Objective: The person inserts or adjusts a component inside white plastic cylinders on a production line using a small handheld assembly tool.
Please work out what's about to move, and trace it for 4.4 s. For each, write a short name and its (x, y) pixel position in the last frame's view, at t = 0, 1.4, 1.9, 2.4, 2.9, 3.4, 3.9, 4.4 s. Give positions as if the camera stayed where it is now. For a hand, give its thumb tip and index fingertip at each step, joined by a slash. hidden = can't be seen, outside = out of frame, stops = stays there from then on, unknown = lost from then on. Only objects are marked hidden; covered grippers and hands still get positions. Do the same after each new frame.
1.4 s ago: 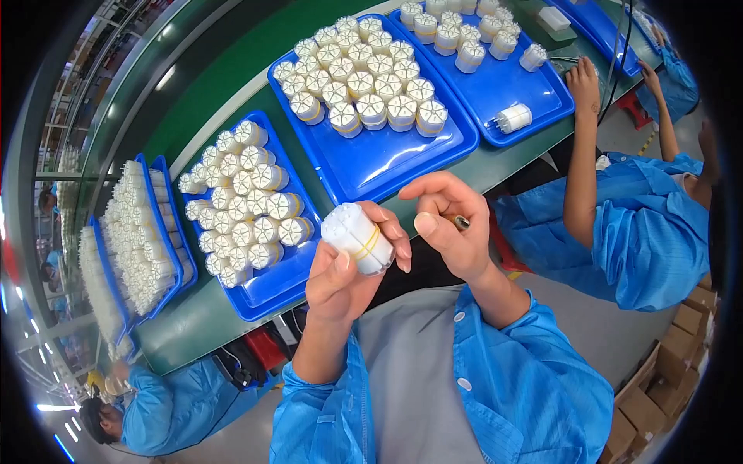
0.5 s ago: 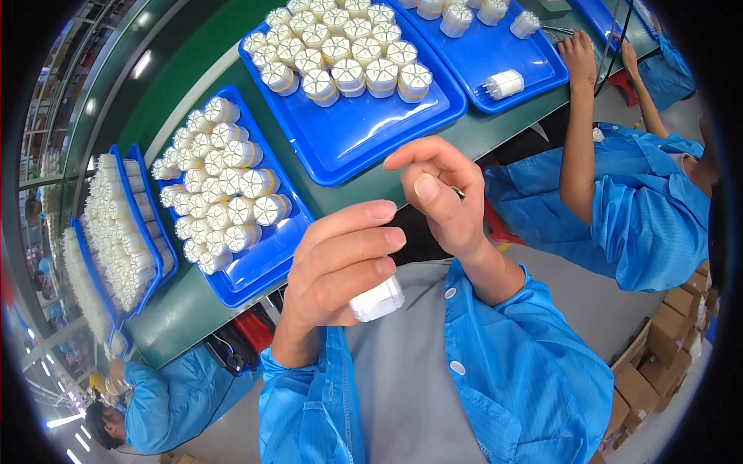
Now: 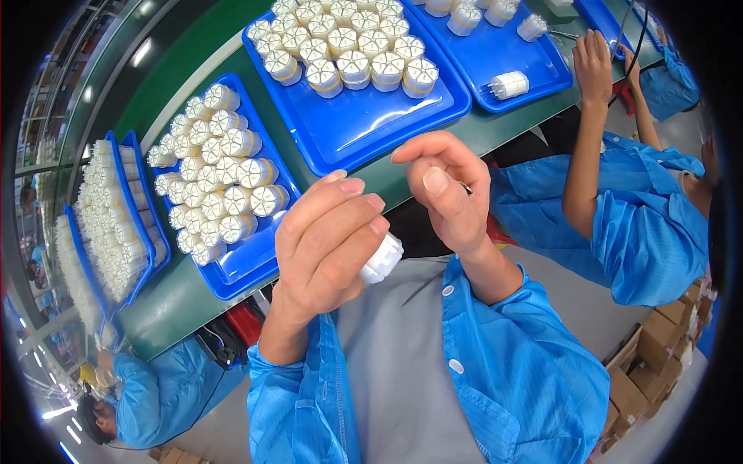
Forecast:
yellow-handled pick tool: (467, 189) hidden (488, 227) (454, 248) hidden hidden hidden hidden
white cylindrical bundle with yellow band: (378, 256) (344, 233) (351, 240) (360, 249) (357, 238) (361, 247) (362, 245) (360, 236)
left hand: (383, 227)/(382, 221) (337, 240)/(360, 200) (385, 272)/(371, 215) (392, 257)/(371, 225) (384, 242)/(368, 216) (386, 247)/(369, 220) (385, 246)/(370, 219) (385, 238)/(370, 212)
right hand: (425, 174)/(400, 160) (434, 192)/(404, 173) (600, 208)/(518, 253) (570, 221)/(490, 277) (451, 150)/(447, 227) (491, 169)/(470, 243) (479, 163)/(469, 233) (429, 154)/(431, 221)

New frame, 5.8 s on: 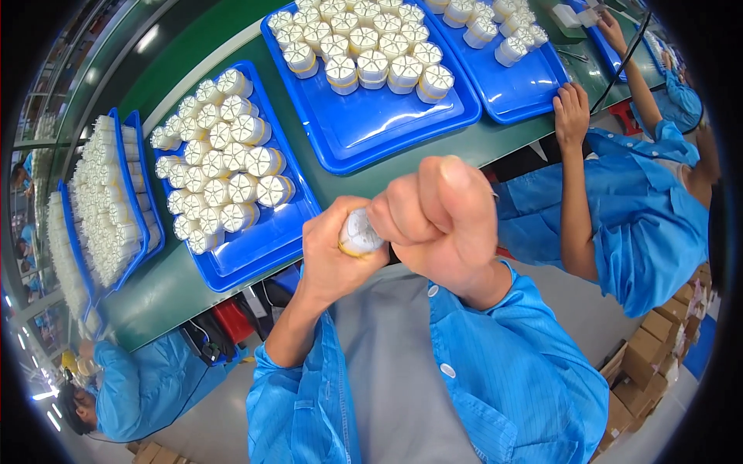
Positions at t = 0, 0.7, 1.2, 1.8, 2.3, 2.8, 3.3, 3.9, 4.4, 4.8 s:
yellow-handled pick tool: hidden (448, 191) (465, 180) (480, 169) (459, 177) (502, 208) (483, 199) (488, 196) (473, 191) (491, 176)
white cylindrical bundle with yellow band: (361, 232) (259, 228) (259, 223) (259, 217) stops
white cylindrical bundle with yellow band: (434, 84) (434, 84) (434, 84) (427, 109) (394, 176) (391, 199) (392, 200) (385, 201) (382, 202) (377, 199)
left hand: (385, 235)/(373, 209) (269, 239)/(244, 215) (350, 177)/(332, 132) (435, 129)/(424, 90) (413, 192)/(398, 143) (412, 210)/(398, 171) (408, 207)/(395, 172) (410, 215)/(402, 176) (405, 211)/(394, 175) (386, 197)/(386, 164)
right hand: (457, 156)/(446, 224) (484, 153)/(473, 196) (461, 155)/(453, 191) (459, 149)/(452, 155) (414, 182)/(406, 148) (602, 204)/(531, 236) (567, 176)/(511, 220) (575, 176)/(519, 220) (537, 151)/(503, 203) (562, 140)/(525, 193)

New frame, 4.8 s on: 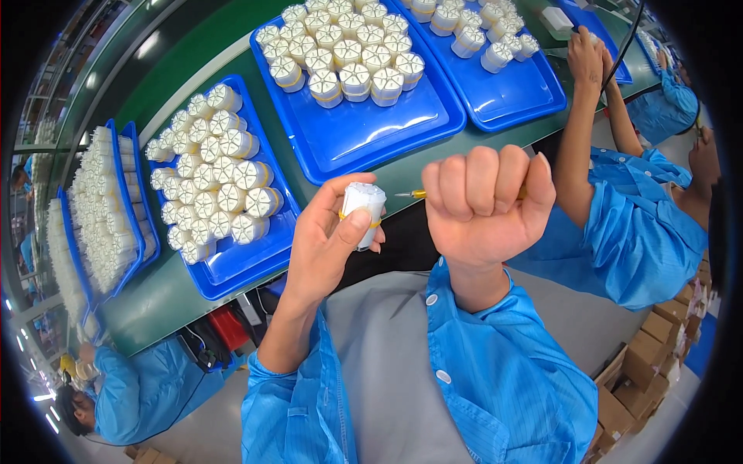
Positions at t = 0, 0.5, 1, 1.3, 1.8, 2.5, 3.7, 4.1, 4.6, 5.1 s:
yellow-handled pick tool: (470, 193) (441, 213) (455, 204) (438, 208) (451, 195) (431, 215) (449, 206) (442, 197) (427, 189) (423, 182)
white cylindrical bundle with yellow band: (361, 213) (361, 220) (356, 216) (358, 219) (350, 220) (355, 226) (345, 229) (260, 273) (234, 246) (231, 238)
left hand: (368, 212)/(371, 178) (384, 230)/(378, 192) (369, 221)/(374, 186) (379, 227)/(369, 188) (341, 215)/(367, 181) (375, 235)/(373, 194) (348, 239)/(363, 189) (274, 276)/(246, 249) (251, 250)/(220, 236) (244, 242)/(219, 238)
right hand: (544, 155)/(505, 210) (506, 179)/(472, 231) (529, 167)/(490, 220) (494, 172)/(466, 224) (521, 153)/(488, 207) (490, 181)/(460, 232) (516, 165)/(484, 217) (502, 160)/(478, 205) (463, 152)/(451, 191) (448, 148)/(439, 182)

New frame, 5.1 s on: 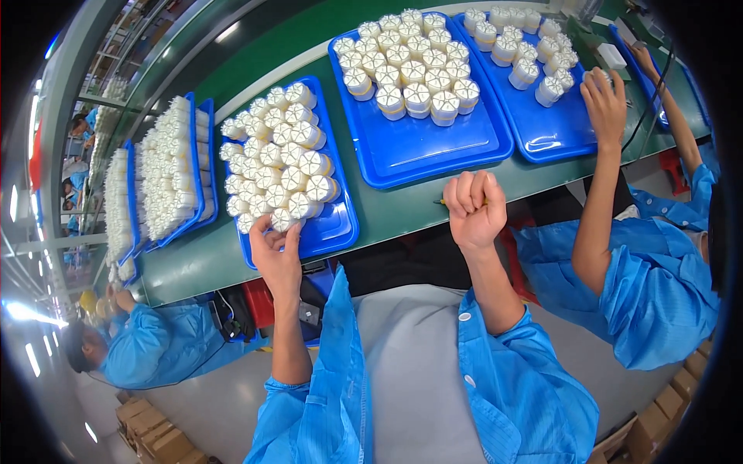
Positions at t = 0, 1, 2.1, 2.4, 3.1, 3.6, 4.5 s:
yellow-handled pick tool: (467, 202) hidden (485, 203) (459, 226) (437, 291) (433, 235) (417, 223)
white cylindrical bundle with yellow band: (445, 108) (431, 117) (417, 175) (394, 235) (376, 249) (378, 231) (368, 235)
left hand: (295, 226)/(273, 218) (433, 131)/(417, 106) (397, 171)/(402, 160) (386, 253)/(384, 206) (405, 261)/(388, 233) (404, 242)/(392, 218) (390, 245)/(377, 217)
right hand: (493, 174)/(481, 205) (478, 175)/(469, 207) (455, 193)/(452, 162) (404, 243)/(401, 195) (541, 317)/(473, 319) (510, 200)/(468, 252) (478, 172)/(452, 234)

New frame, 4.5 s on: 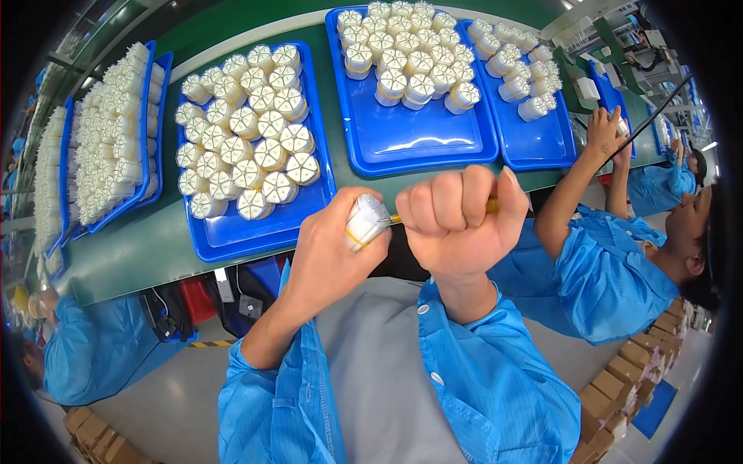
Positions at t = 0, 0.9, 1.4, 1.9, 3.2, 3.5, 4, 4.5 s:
yellow-handled pick tool: (445, 212) (428, 225) (435, 244) (428, 216) (425, 241) (432, 239) (432, 228) (438, 214)
white cylindrical bundle with yellow band: (366, 222) (361, 225) (358, 230) (361, 224) (352, 234) (355, 236) (350, 246) (321, 247)
left hand: (387, 233)/(373, 202) (375, 234)/(363, 206) (378, 239)/(363, 211) (378, 236)/(363, 204) (372, 243)/(353, 213) (380, 248)/(365, 215) (372, 264)/(370, 229) (332, 267)/(313, 222)
right hand: (514, 173)/(478, 225) (492, 186)/(460, 237) (527, 237)/(466, 265) (491, 174)/(462, 226) (508, 221)/(457, 259) (518, 213)/(466, 258) (517, 194)/(467, 247) (509, 181)/(469, 230)

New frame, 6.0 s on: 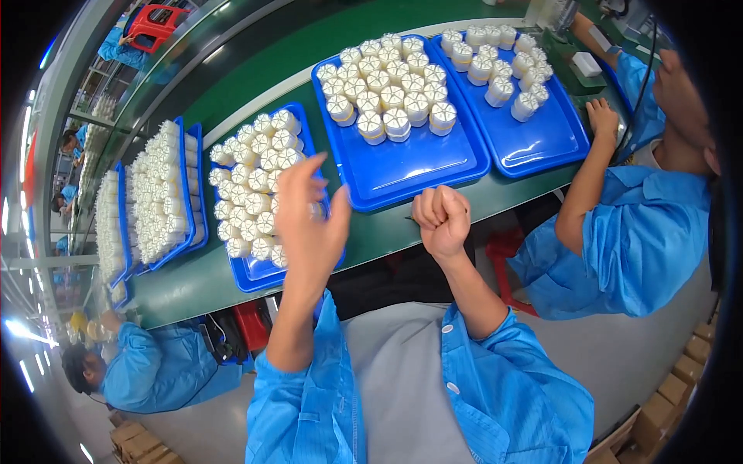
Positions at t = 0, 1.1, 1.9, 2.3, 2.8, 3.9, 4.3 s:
yellow-handled pick tool: (437, 218) (432, 214) (426, 254) (430, 258) (417, 237) (437, 228) (420, 243)
white cylindrical bundle with yellow band: (371, 128) (384, 215) (368, 248) (369, 249) (366, 243) (359, 247) (358, 251)
left hand: (334, 191)/(317, 160) (388, 234)/(369, 198) (384, 254)/(370, 225) (385, 255)/(372, 226) (384, 247)/(366, 216) (346, 241)/(364, 217) (348, 246)/(367, 222)
right hand: (447, 189)/(444, 220) (389, 225)/(383, 185) (516, 247)/(461, 276) (518, 254)/(464, 281) (479, 194)/(445, 250) (518, 192)/(472, 241) (501, 213)/(457, 258)

